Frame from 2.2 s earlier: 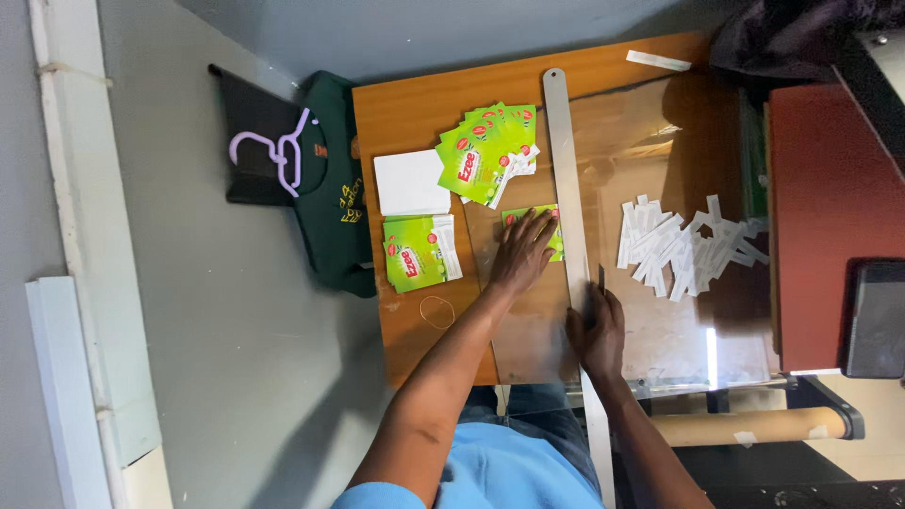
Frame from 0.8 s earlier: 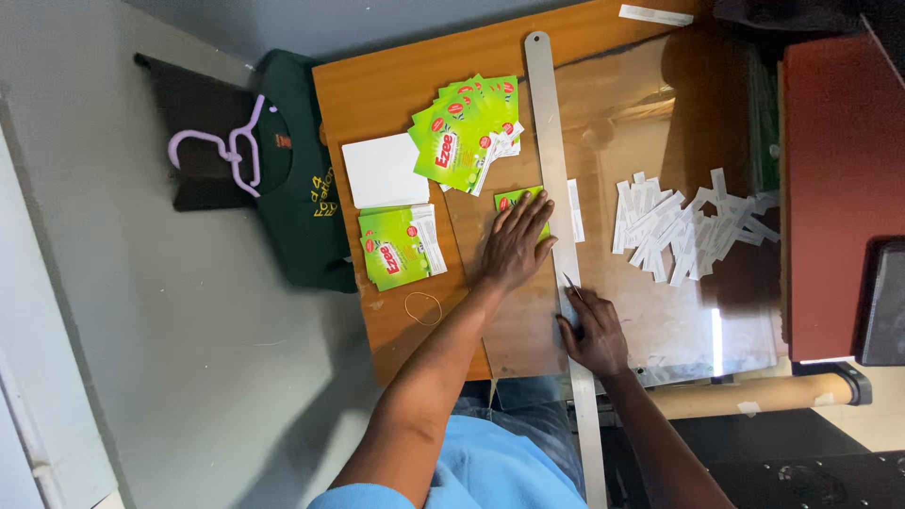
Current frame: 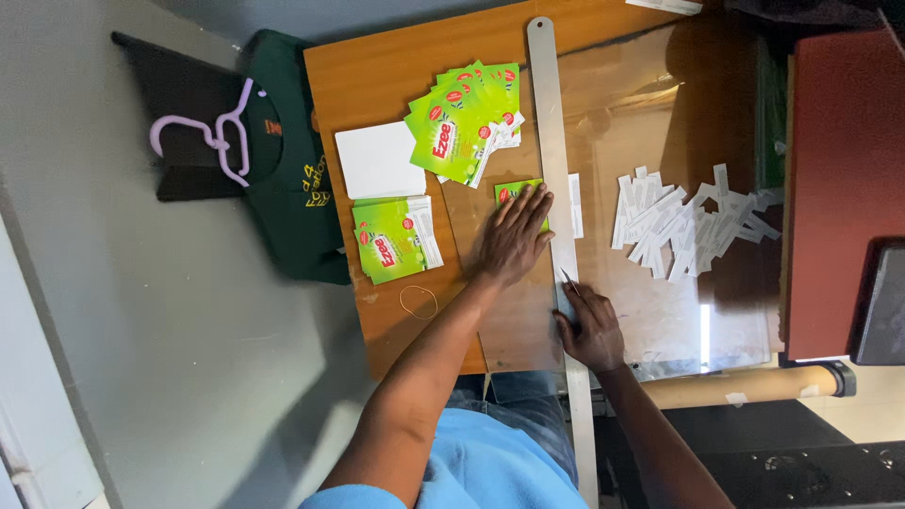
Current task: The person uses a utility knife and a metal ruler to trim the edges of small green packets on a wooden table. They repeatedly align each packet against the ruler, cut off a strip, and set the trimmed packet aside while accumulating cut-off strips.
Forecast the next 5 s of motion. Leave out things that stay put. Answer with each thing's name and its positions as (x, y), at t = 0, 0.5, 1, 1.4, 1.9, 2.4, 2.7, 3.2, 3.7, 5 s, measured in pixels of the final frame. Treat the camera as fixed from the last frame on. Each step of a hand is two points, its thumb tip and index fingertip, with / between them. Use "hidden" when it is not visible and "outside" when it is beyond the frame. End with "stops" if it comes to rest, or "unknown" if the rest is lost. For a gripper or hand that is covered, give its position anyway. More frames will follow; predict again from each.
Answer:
utility knife: (571, 283) (570, 281) (570, 281) (568, 281) (573, 276) (578, 188) (569, 179) (568, 180) (565, 182) (572, 238)
long metal ruler: (563, 250) (563, 249) (563, 249) (562, 249) (562, 252) (563, 250) (562, 242) (567, 240) (570, 238) (566, 231)
left hand: (554, 233)/(551, 195) (557, 233)/(553, 194) (558, 232)/(552, 195) (557, 232)/(550, 195) (557, 267)/(551, 194) (561, 206)/(552, 190) stops
right hand: (552, 312)/(562, 287) (553, 312)/(563, 285) (554, 312)/(562, 287) (553, 311)/(561, 286) (572, 303)/(565, 285) (590, 198)/(588, 196) (571, 198)/(569, 173) (576, 205)/(574, 165) (568, 201)/(569, 170) (571, 255)/(569, 233)

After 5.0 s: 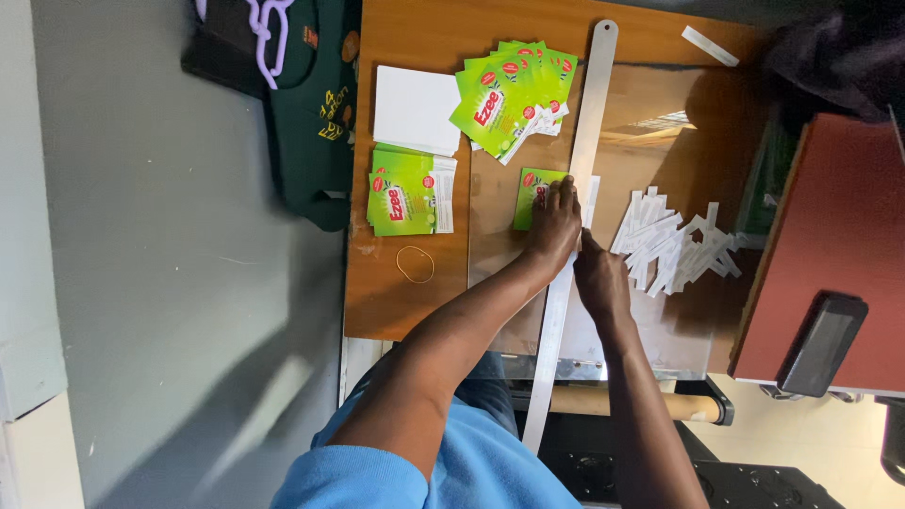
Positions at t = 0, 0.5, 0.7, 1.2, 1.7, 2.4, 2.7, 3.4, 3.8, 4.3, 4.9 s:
utility knife: (581, 240) (580, 260) (602, 203) (586, 194) (576, 255) (618, 228) (593, 193) (601, 209) (632, 244) (603, 281) (609, 279)
long metal ruler: (571, 233) (567, 250) (570, 240) (569, 237) (569, 243) (570, 246) (571, 247) (570, 248) (579, 251) stops
green Ezee packet: (546, 201) (544, 207) (545, 202) (545, 200) (545, 197) (546, 200) (545, 202) (545, 199) (544, 202) (535, 208) (513, 175)
white paper strip: (591, 202) (591, 202) (591, 202) (591, 202) (591, 202) (591, 202) (592, 204) (596, 210) (630, 217) stops
left hand: (572, 206)/(571, 188) (568, 207)/(571, 191) (568, 208)/(571, 192) (572, 206)/(570, 189) (563, 213)/(569, 190) (566, 215)/(571, 192) (567, 210)/(571, 190) (567, 210)/(571, 190) (567, 264)/(570, 196) (538, 238)/(523, 198) (499, 193)/(520, 192)
right hand: (578, 255)/(578, 235) (581, 269)/(583, 245) (598, 218)/(601, 190) (589, 206)/(583, 185) (584, 272)/(579, 246) (616, 242)/(619, 218) (597, 208)/(598, 184) (600, 226)/(602, 203) (622, 254)/(642, 234) (614, 276)/(611, 282) (618, 273)/(609, 275)

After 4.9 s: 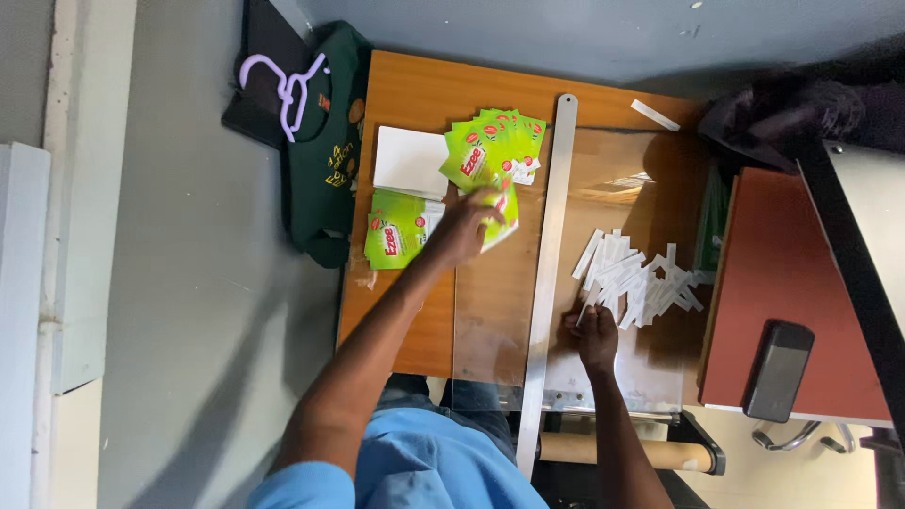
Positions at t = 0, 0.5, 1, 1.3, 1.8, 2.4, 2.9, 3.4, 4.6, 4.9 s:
utility knife: (584, 311) (582, 306) (581, 299) (580, 286) (582, 279) (580, 290) (587, 321) (572, 335) (582, 306) (561, 309)
long metal ruler: (546, 279) (546, 279) (546, 279) (546, 279) (546, 279) (546, 279) (546, 279) (568, 304) (564, 271) (562, 280)
green Ezee packet: (493, 215) (489, 175) (502, 160) stops
green Ezee packet: (402, 230) (402, 230) (402, 230) (402, 230) (402, 234) (432, 226) (508, 256) (511, 264) (521, 260) (528, 264)
left hand: (481, 229)/(499, 228) (483, 197)/(489, 177) (487, 317)/(499, 260) (487, 303)/(499, 245) (463, 251)/(462, 225) (417, 242)/(434, 230) (499, 285)/(510, 271) (503, 293)/(520, 264) (525, 285)/(537, 262) (530, 289)/(545, 261)
right hand: (592, 305)/(584, 308) (588, 307)/(580, 314) (587, 298)/(577, 306) (583, 286)/(575, 293) (584, 282)/(578, 289) (584, 295)/(581, 299) (586, 332)/(585, 322) (534, 357)/(568, 325) (551, 335)/(576, 300) (530, 336)/(554, 307)

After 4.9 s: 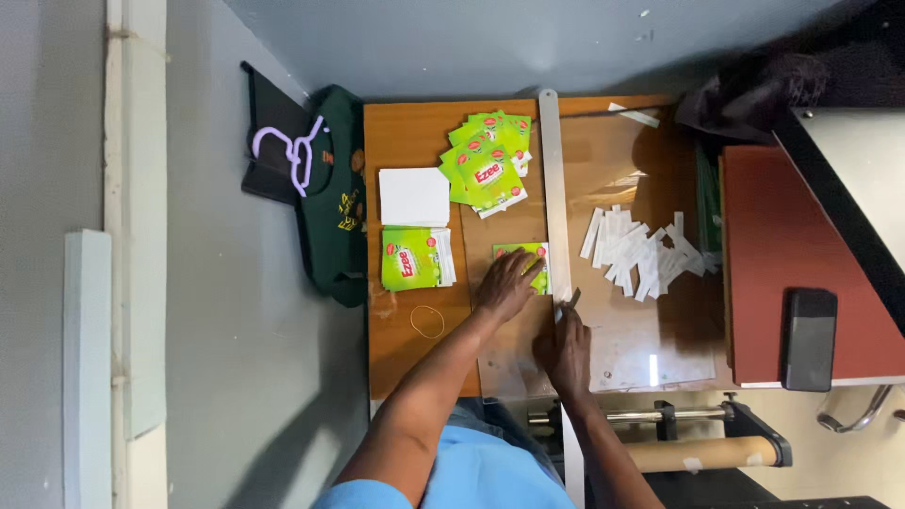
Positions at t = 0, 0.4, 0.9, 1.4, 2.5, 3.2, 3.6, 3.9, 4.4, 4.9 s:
utility knife: (568, 305) (551, 321) (553, 320) (552, 320) (551, 322) (577, 275) (559, 243) (557, 249) (561, 317) (555, 244)
left hand: (535, 292)/(542, 262) (539, 287)/(545, 256) (544, 284)/(547, 258) (546, 285)/(548, 258) (549, 292)/(545, 261) (550, 275)/(543, 260) (550, 303)/(546, 257) (553, 294)/(547, 258) (547, 277)/(546, 259) (552, 310)/(547, 260)
right hand: (544, 338)/(561, 305) (541, 344)/(547, 316) (543, 346)/(547, 319) (544, 347)/(545, 319) (544, 346)/(545, 319) (573, 286)/(579, 274) (561, 254)/(557, 237) (561, 262)/(555, 244) (568, 335)/(563, 313) (565, 252)/(555, 232)

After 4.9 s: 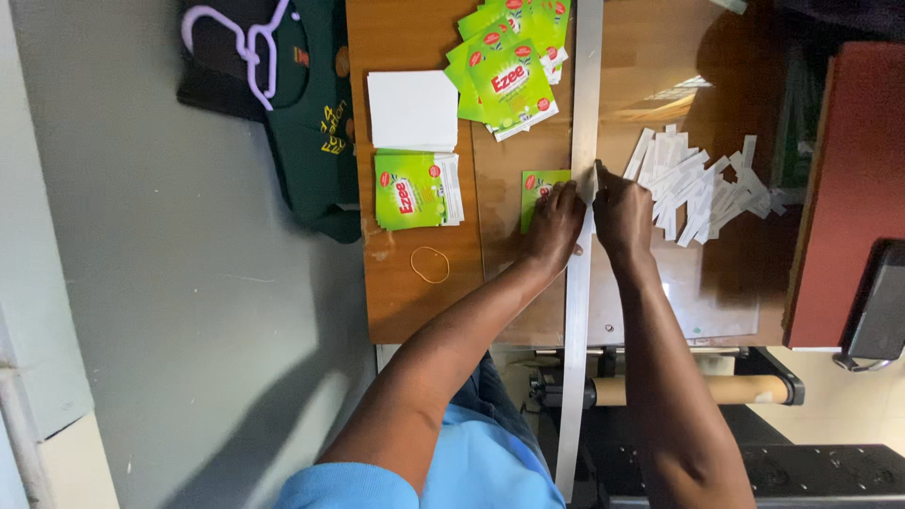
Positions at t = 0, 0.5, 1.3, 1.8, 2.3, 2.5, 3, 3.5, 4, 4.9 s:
utility knife: (594, 180) (590, 265) (616, 193) (591, 183) (603, 209) (632, 228) (658, 242) (660, 249) (659, 247) (623, 280)
green Ezee packet: (553, 202) (554, 201) (554, 197) (554, 198) (552, 198) (538, 202) (530, 195) (503, 85) stops
green Ezee packet: (419, 189) (419, 189) (419, 189) (419, 189) (419, 189) (419, 189) (419, 189) (419, 189) (414, 189) (539, 198)
white paper strip: (600, 195) (600, 195) (600, 195) (600, 195) (594, 223) (636, 221) (635, 239) stops
left hand: (578, 256)/(579, 197) (576, 257)/(578, 196) (579, 249)/(577, 194) (579, 254)/(581, 197) (580, 239)/(580, 194) (561, 223)/(563, 200) (529, 222)/(530, 187) (494, 122)/(507, 65) (408, 232)/(416, 206) (535, 213)/(557, 200)
right hand: (605, 190)/(595, 164) (596, 286)/(592, 260) (613, 214)/(614, 180) (600, 195)/(589, 178) (598, 221)/(604, 216) (623, 239)/(629, 235) (654, 247)/(666, 247) (653, 252)/(662, 250) (654, 250)/(667, 250) (627, 275)/(624, 269)

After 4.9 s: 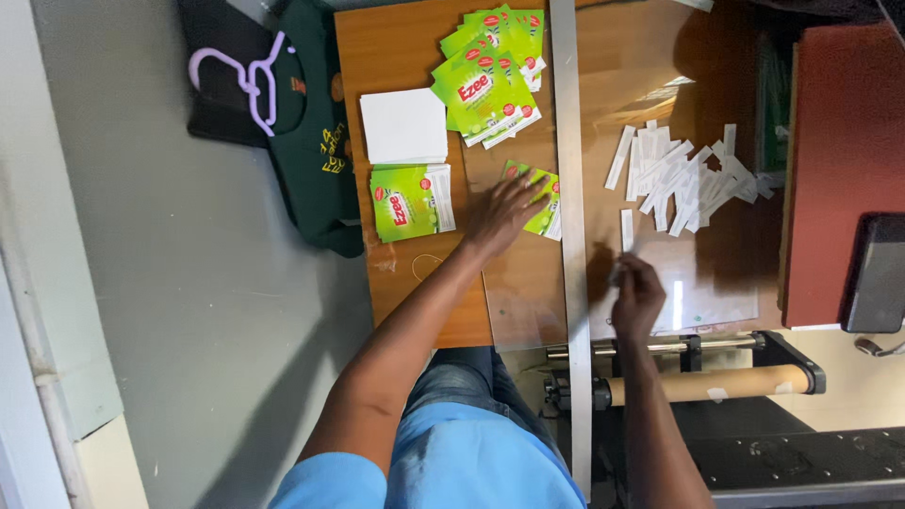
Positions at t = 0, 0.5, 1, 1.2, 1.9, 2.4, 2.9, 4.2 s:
utility knife: (618, 271) (589, 263) (583, 267) (580, 267) (580, 268) (581, 266) (580, 265) (580, 206)
white paper strip: hidden (588, 198) (589, 191) (590, 191) (590, 190) (591, 190) (588, 191) (587, 176)
left hand: (529, 214)/(549, 200) (555, 216)/(563, 186) (562, 215)/(564, 182) (562, 215)/(565, 181) (563, 213)/(567, 180) (561, 213)/(566, 181) (568, 237)/(561, 183) (567, 238)/(569, 177)
right hand: (622, 267)/(618, 261) (564, 291)/(583, 259) (562, 291)/(575, 261) (563, 292)/(573, 262) (566, 291)/(574, 261) (565, 290)/(573, 261) (564, 292)/(574, 261) (584, 215)/(573, 200)

